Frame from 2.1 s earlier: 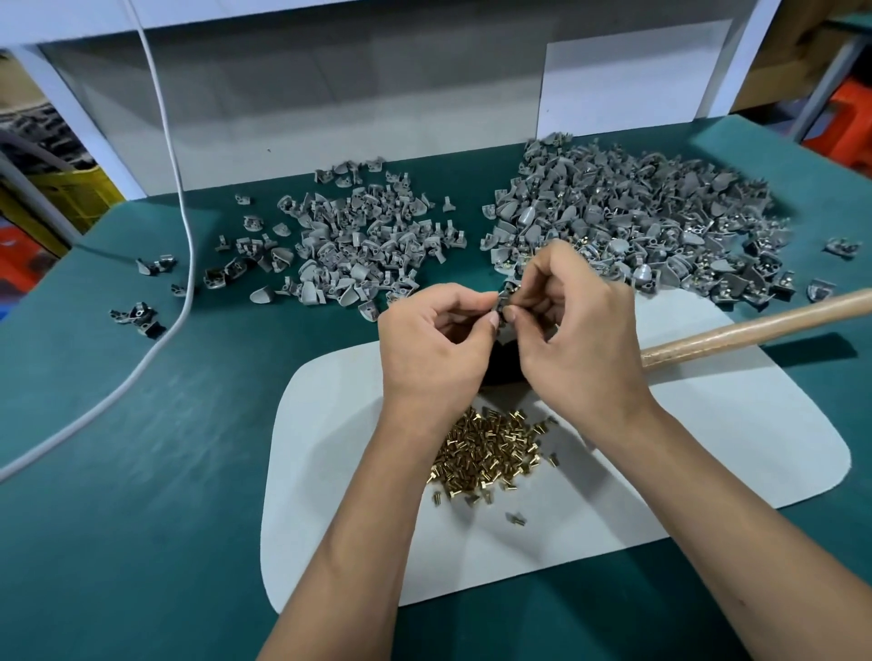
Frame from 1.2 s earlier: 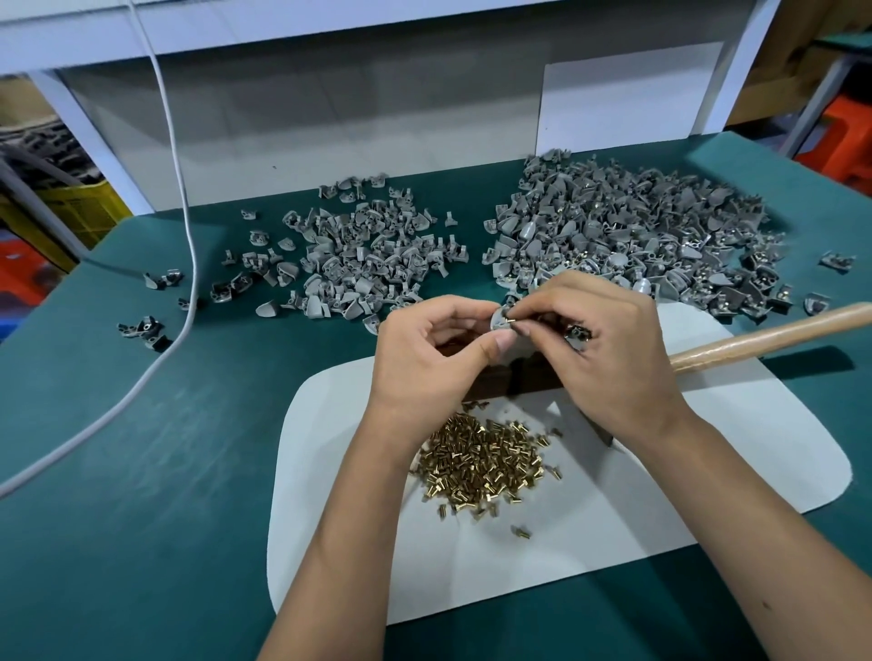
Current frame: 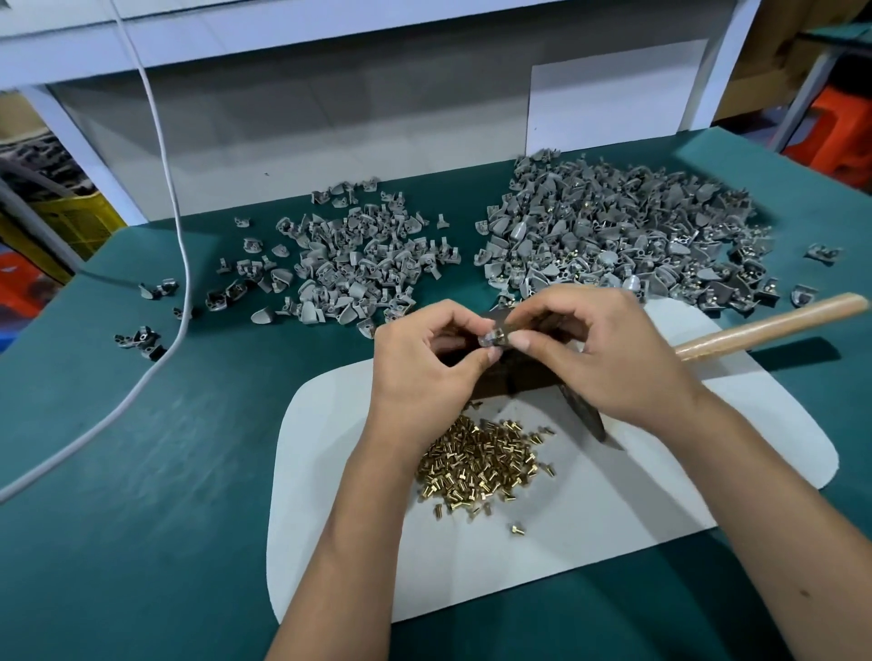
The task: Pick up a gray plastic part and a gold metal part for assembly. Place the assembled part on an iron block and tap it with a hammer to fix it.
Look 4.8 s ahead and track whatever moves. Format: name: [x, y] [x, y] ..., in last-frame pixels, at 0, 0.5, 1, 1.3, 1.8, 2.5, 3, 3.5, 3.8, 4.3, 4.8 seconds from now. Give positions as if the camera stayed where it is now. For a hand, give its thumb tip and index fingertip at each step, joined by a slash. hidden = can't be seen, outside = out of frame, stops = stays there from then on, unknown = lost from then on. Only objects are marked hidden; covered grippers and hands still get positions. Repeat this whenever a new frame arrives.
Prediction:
hammer with wooden handle: [704, 348] [719, 344] [689, 316] [692, 322] [709, 344] [693, 348] [713, 325] [735, 340] [761, 338] [708, 370] [708, 370]
left hand: [501, 355]/[493, 333] [485, 347]/[478, 343] [484, 348]/[479, 346] [484, 350]/[482, 345] [481, 351]/[479, 344] [483, 349]/[481, 344] [480, 350]/[478, 345] [477, 343]/[476, 341] [474, 341]/[477, 342] [459, 326]/[467, 331] [392, 345]/[398, 307]
right hand: [515, 334]/[508, 326] [613, 367]/[602, 363] [537, 248]/[539, 257] [522, 263]/[524, 259] [506, 301]/[513, 299] [510, 263]/[515, 259] [515, 282]/[526, 286] [561, 324]/[571, 314] [590, 392]/[598, 374] [486, 341]/[485, 327] [528, 311]/[522, 288]

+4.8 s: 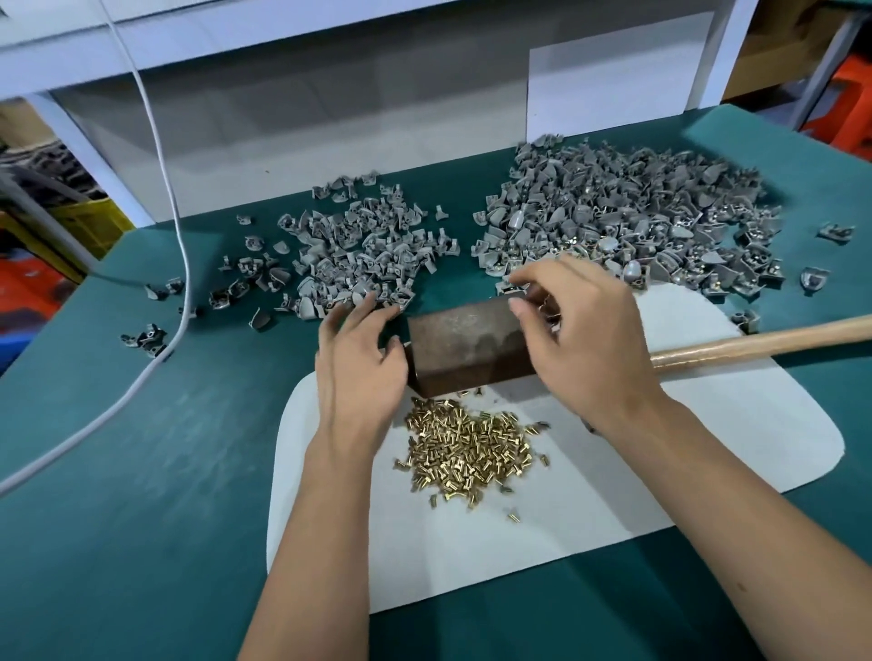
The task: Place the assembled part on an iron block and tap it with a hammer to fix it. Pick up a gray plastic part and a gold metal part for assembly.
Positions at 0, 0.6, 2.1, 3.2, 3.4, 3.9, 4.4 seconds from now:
small gray plastic part: hidden [377, 340] [434, 321] [458, 311] [459, 310] [461, 315] [469, 317]
left hand: [389, 339]/[394, 300] [374, 346]/[396, 322] [420, 309]/[421, 302] [445, 307]/[454, 292] [451, 319]/[454, 284] [464, 336]/[456, 304] [473, 339]/[465, 310]
right hand: [521, 301]/[514, 278] [391, 465]/[392, 460] [478, 315]/[472, 310] [471, 309]/[466, 307] [476, 307]/[471, 303] [479, 312]/[474, 314] [486, 314]/[482, 316]

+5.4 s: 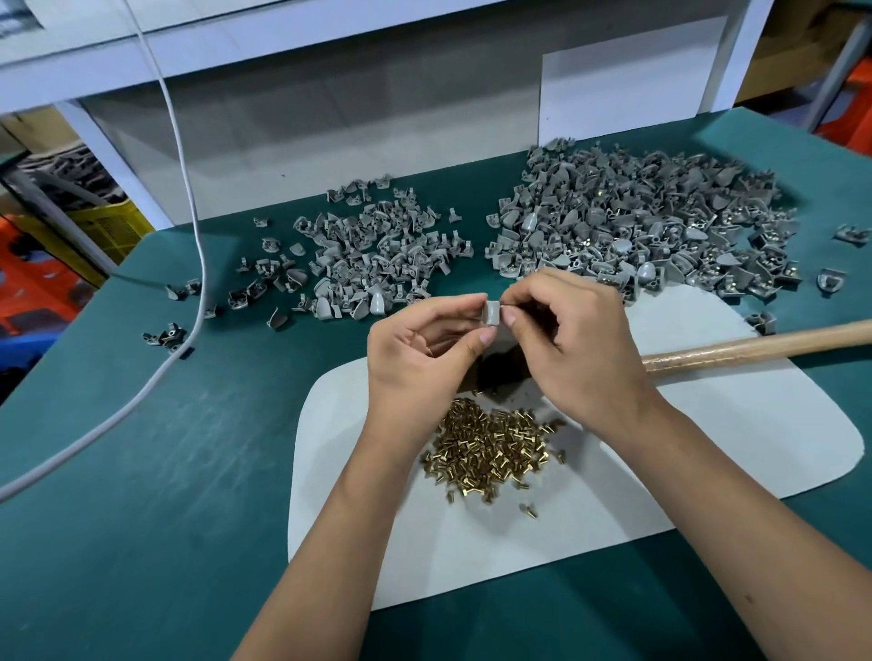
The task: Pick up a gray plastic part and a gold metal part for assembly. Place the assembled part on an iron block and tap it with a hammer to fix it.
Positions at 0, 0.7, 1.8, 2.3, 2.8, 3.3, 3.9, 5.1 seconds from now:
hammer with wooden handle: [730, 352] [730, 352] [744, 358] [721, 326] [693, 321] [717, 331] [712, 331] [738, 335]
small gray plastic part: [492, 312] [491, 318] [497, 335] [496, 333] [494, 332] stops
small gold rivet: hidden [494, 313] [494, 332] [493, 332] [491, 330] hidden hidden hidden
left hand: [490, 337]/[480, 301] [484, 332]/[484, 319] [484, 335]/[484, 324] [481, 337]/[481, 331] stops
right hand: [511, 309]/[506, 309] [512, 312]/[507, 315] [618, 388]/[616, 372] [526, 298]/[549, 320] [528, 255]/[544, 276] [511, 288]/[531, 301] [509, 282]/[531, 296] [602, 353]/[605, 353]

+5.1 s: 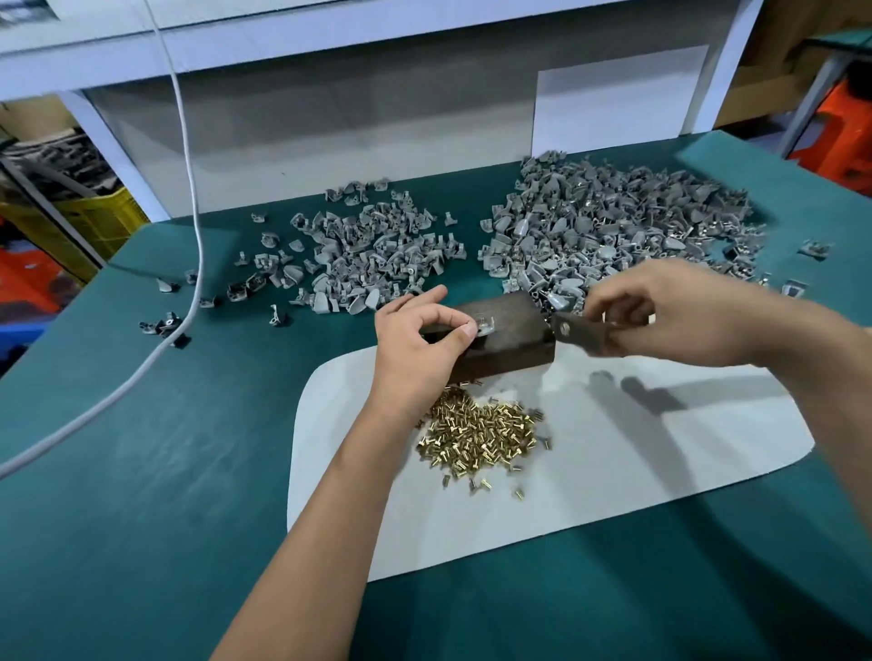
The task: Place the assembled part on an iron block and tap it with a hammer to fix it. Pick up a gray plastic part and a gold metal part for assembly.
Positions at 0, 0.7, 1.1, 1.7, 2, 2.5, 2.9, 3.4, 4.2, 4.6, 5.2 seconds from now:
hammer with wooden handle: [708, 327] [695, 357] stops
small gray plastic part: hidden hidden hidden [381, 313] [383, 301] [419, 284] [455, 292] [482, 309] [482, 325] [484, 321] [480, 318]
left hand: [471, 327]/[476, 325] [469, 309]/[474, 318] [394, 326]/[410, 289] [396, 318]/[388, 294] [392, 302]/[385, 290] [430, 297]/[417, 278] [475, 306]/[462, 273] [493, 336]/[480, 294] [498, 346]/[482, 312] [498, 347]/[482, 313] [493, 343]/[476, 308]
right hand: [588, 346]/[591, 345] [491, 337]/[490, 321] [504, 325]/[503, 313] [432, 449]/[432, 436] [440, 481]/[435, 476] [470, 331]/[457, 334] [494, 294]/[489, 290] [497, 306]/[498, 287] [510, 330]/[505, 327] [511, 334]/[509, 329] [502, 323]/[496, 303]

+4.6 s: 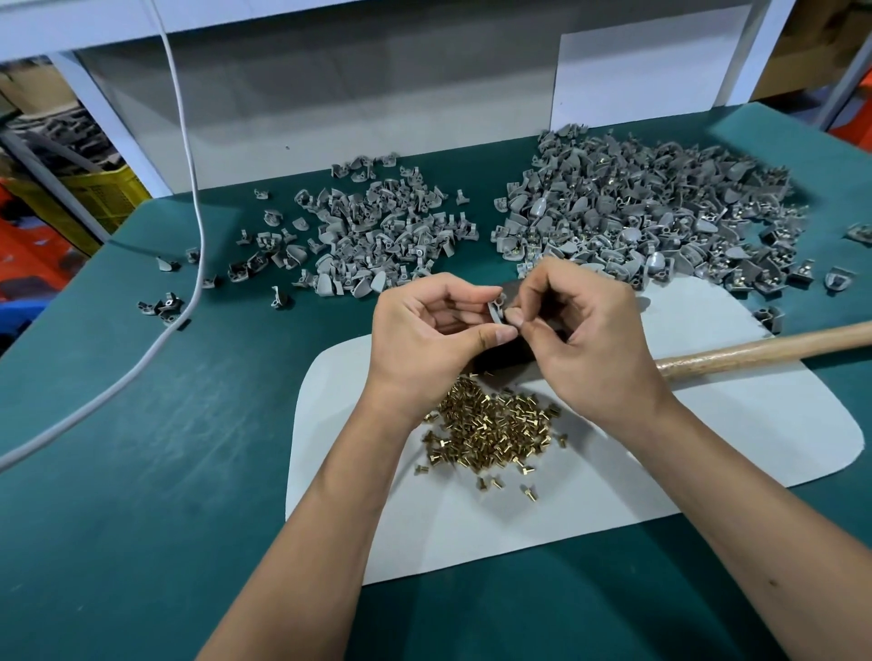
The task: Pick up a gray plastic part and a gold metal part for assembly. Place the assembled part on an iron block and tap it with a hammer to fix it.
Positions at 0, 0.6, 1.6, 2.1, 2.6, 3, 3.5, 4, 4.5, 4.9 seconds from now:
hammer with wooden handle: [736, 356] [736, 356] [736, 356] [736, 356] [771, 348] [758, 307] [733, 311] [709, 356] [721, 318] [724, 352]
small gray plastic part: [497, 309] [493, 306] [510, 297] [506, 299] [502, 319] [499, 316] [500, 320] [498, 322] [500, 315] [498, 324]
left hand: [512, 338]/[495, 301] [506, 333]/[489, 295] [516, 323]/[508, 298] [513, 321]/[504, 280] [488, 319]/[489, 305] [488, 324]/[487, 317] stops
right hand: [526, 323]/[525, 319] [517, 312]/[511, 290] [530, 293]/[528, 293] [526, 297]/[521, 293] [630, 396]/[621, 369] [597, 285]/[603, 310] [519, 264]/[537, 287] [518, 276]/[532, 290] [546, 231]/[546, 251] [525, 281]/[539, 299]

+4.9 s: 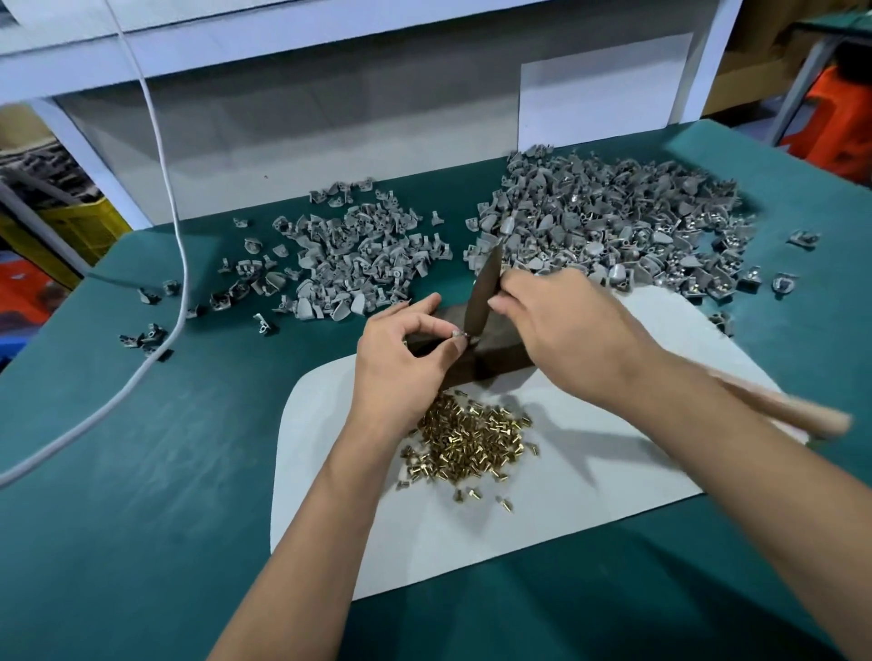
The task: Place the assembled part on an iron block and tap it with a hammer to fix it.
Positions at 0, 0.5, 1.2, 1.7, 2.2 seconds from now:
hammer with wooden handle: [668, 357] [663, 326] [713, 345] [689, 324] [689, 324]
right hand: [491, 298]/[505, 314] [503, 251]/[510, 271] [585, 404]/[578, 387] [528, 343]/[526, 345] [505, 349]/[503, 323]

